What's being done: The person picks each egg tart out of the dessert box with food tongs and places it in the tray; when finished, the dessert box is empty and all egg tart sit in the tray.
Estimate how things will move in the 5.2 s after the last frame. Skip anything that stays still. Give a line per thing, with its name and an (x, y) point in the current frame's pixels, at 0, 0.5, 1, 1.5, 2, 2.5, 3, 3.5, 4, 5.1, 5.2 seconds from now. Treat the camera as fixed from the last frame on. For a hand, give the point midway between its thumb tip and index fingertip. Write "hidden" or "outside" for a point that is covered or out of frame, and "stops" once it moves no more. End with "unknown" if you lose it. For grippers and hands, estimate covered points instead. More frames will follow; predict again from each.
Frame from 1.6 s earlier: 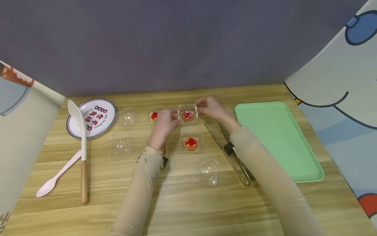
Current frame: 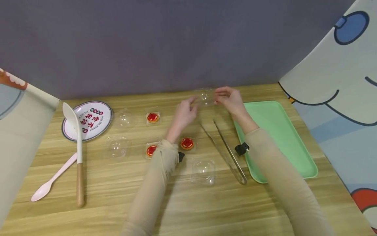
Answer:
clear plastic dome lid: (204, 97) (210, 102) (210, 105) stops
red-topped egg tart: (187, 144) (187, 144) (187, 144) (187, 144) (187, 144) (187, 144) (187, 144) (187, 143) (190, 143) (196, 144) (196, 144)
clear square dessert box base: (187, 144) (187, 144) (187, 144) (187, 144) (187, 144) (187, 144) (187, 144) (187, 143) (191, 143) (196, 144) (196, 144)
left hand: (199, 99) (206, 106) (207, 110) (196, 107) (176, 131) (180, 140) (182, 139) (183, 139) (187, 139) (193, 138) (194, 138)
right hand: (217, 94) (221, 100) (219, 104) (219, 103) (227, 127) (229, 153) stops

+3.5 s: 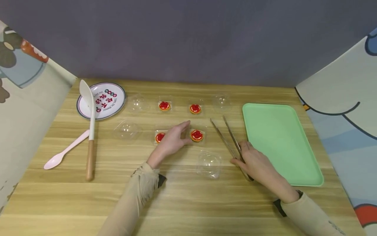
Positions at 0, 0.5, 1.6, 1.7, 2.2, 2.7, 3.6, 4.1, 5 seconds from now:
metal food tongs: (232, 149) (231, 149) (231, 149) (231, 149) (231, 149) (231, 148) (231, 148) (233, 137) (233, 144)
red-topped egg tart: (196, 136) (200, 136) (205, 138) (205, 138) (205, 138) (207, 138) (200, 138) stops
clear square dessert box base: (196, 136) (200, 137) (205, 139) (205, 139) (205, 139) (207, 139) (200, 140) (196, 139) (196, 139)
left hand: (193, 132) (197, 132) (203, 133) (204, 132) (207, 133) (209, 133) (202, 135) (196, 134) (195, 137)
right hand: (238, 153) (238, 152) (238, 152) (238, 152) (238, 152) (238, 152) (239, 152) (246, 146) (247, 150)

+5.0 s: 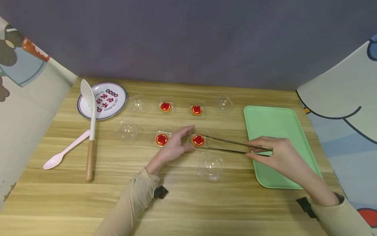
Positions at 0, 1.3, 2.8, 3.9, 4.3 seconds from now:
metal food tongs: (235, 146) (231, 143) (310, 164) (305, 167) (306, 165)
red-topped egg tart: (198, 140) (197, 137) (267, 138) (264, 141) (264, 141)
left hand: (196, 138) (197, 138) (196, 138) (193, 133) (170, 133)
right hand: (249, 152) (244, 151) (321, 173) stops

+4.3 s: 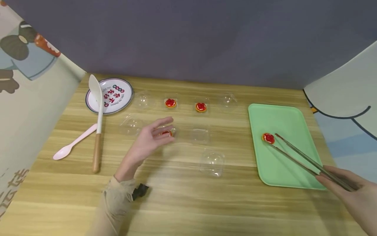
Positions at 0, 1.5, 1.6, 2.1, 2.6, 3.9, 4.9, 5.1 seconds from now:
metal food tongs: (310, 165) (213, 141) (208, 138) (199, 135) (198, 134) (201, 132) (266, 140) (280, 144)
red-topped egg tart: (167, 134) (167, 134) (167, 134) (167, 134) (167, 133) (170, 131) (227, 121) (241, 121)
right hand: (327, 171) (226, 147) (222, 144) (212, 138) (208, 138) (212, 134) (282, 149) (296, 152)

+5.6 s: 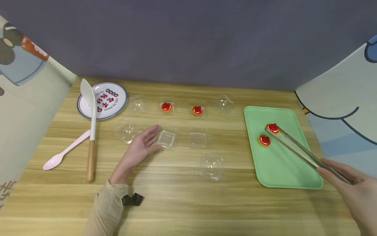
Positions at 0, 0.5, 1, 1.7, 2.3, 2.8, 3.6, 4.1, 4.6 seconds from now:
metal food tongs: (309, 156) (320, 166) (321, 169) (323, 163) (265, 138) (214, 113) (197, 104) (194, 105) (191, 107)
red-topped egg tart: (272, 128) (286, 139) (287, 142) stops
left hand: (160, 136) (160, 136) (160, 136) (159, 132) (153, 112) (159, 105) (162, 103) stops
right hand: (326, 161) (336, 170) (338, 176) (345, 168) (280, 146) (228, 117) (206, 104) (203, 104) (200, 106)

